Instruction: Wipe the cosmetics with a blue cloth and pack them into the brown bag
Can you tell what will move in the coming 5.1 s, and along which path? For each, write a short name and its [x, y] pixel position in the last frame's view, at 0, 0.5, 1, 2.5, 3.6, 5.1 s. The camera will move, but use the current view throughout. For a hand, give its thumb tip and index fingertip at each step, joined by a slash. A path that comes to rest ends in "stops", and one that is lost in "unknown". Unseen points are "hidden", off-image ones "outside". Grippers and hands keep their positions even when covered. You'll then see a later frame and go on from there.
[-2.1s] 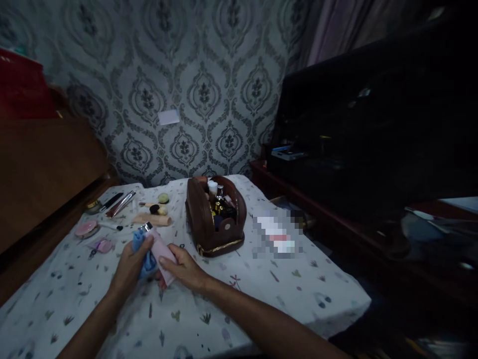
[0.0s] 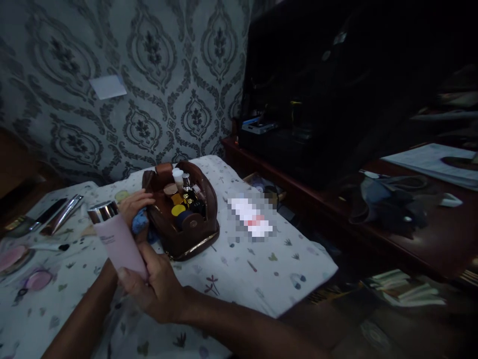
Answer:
pink tube with silver cap: [120, 244] [139, 221] [160, 195] [194, 162] hidden hidden

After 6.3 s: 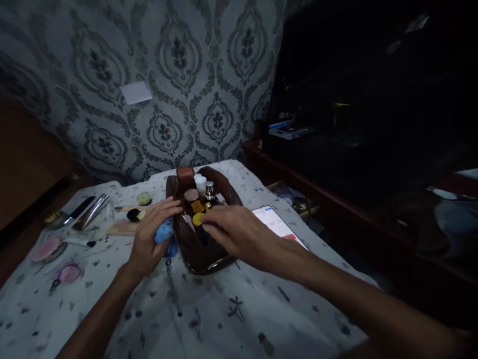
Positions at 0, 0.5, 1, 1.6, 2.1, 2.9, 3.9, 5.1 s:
blue cloth: [164, 233] [136, 229] [123, 227] [124, 212] [121, 271] hidden [117, 288] [90, 303]
slim yellow-beige tube with metal cap: [128, 208] [128, 208] [128, 208] [134, 207] [128, 232] [143, 250] hidden [128, 269]
left hand: [172, 223]/[184, 210] [133, 233]/[141, 217] [121, 230]/[126, 218] [129, 211]/[126, 206] [125, 243]/[127, 250] unknown
right hand: [206, 223]/[200, 228] [198, 264]/[185, 264] [145, 274]/[137, 264] [150, 264]/[141, 260] [125, 272]/[129, 259] [128, 284]/[139, 277] [114, 306]/[127, 297] [137, 279]/[143, 274]

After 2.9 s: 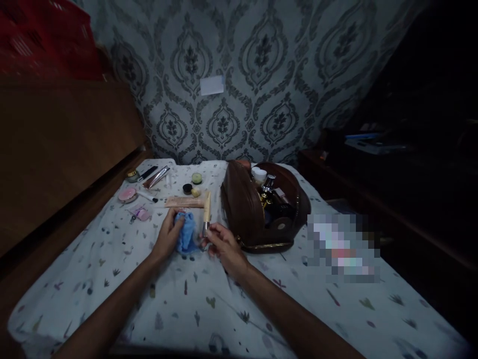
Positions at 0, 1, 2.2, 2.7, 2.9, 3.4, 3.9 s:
blue cloth: hidden [190, 232] [169, 235] hidden hidden hidden [187, 260]
slim yellow-beige tube with metal cap: [207, 213] hidden [190, 224] [189, 225] [208, 237] [194, 238] [201, 239]
right hand: [205, 230]/[205, 231] [195, 240]/[195, 241] [206, 231]/[205, 231] [206, 233]/[209, 233] [203, 238]/[208, 237] [202, 241]/[204, 238] [202, 248]/[200, 238]

